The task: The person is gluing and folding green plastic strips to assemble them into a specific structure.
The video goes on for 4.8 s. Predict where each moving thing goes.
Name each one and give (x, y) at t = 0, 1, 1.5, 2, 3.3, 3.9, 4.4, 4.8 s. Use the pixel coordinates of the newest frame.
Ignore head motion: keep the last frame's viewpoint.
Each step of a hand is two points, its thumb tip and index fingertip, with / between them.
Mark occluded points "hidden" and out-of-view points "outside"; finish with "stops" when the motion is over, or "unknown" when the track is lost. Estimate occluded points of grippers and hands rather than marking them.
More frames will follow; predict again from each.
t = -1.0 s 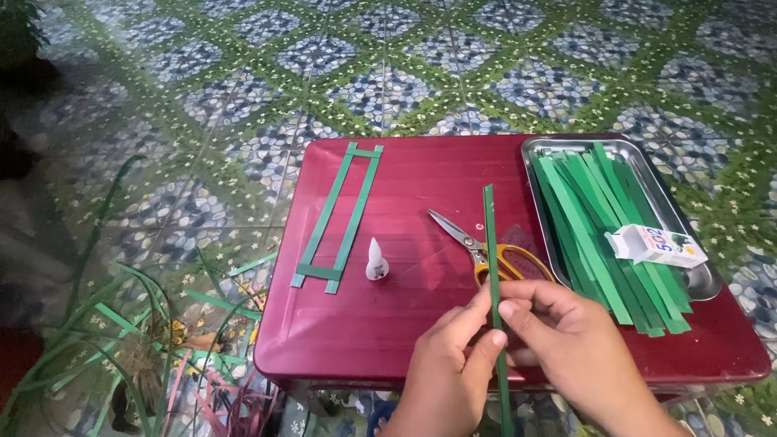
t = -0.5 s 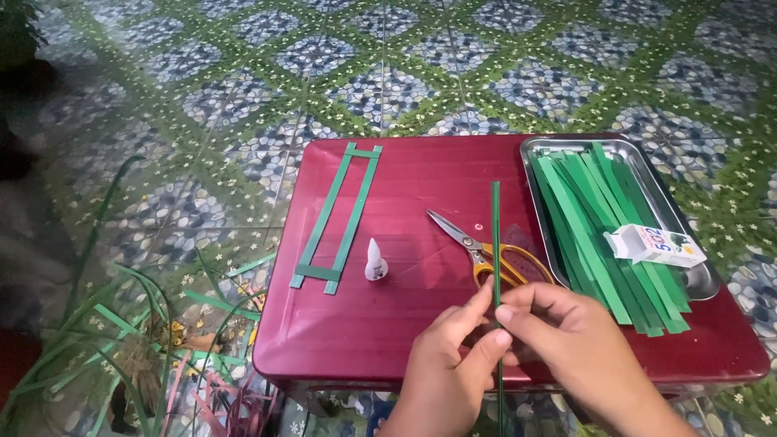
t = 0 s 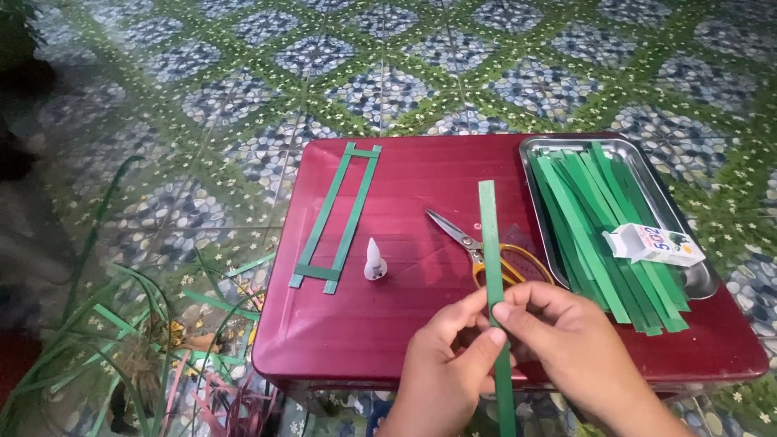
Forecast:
left hand: (500, 333)/(497, 285) (501, 338)/(503, 285) (488, 336)/(502, 286) (490, 346)/(494, 290) (485, 355)/(496, 293) (480, 341)/(488, 295) (493, 339)/(504, 320) (489, 338)/(500, 318)
right hand: (495, 309)/(497, 327) (510, 313)/(510, 323) (513, 308)/(499, 308) (515, 316)/(493, 311) (505, 315)/(501, 320) (492, 319)/(493, 307) (499, 318)/(497, 328) (497, 316)/(500, 328)

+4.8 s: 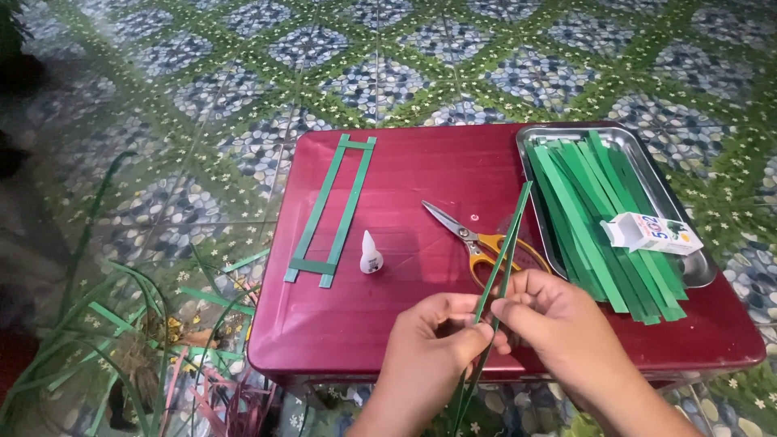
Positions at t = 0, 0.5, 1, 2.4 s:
paired green plastic strips: (488, 308) (500, 307) (553, 287) (540, 262)
left hand: (486, 329)/(498, 308) (504, 338)/(500, 317) (498, 354)/(498, 369) (410, 266)/(398, 316)
right hand: (494, 307)/(497, 319) (503, 297)/(509, 306) (613, 218)/(585, 222) (671, 217)/(687, 256)

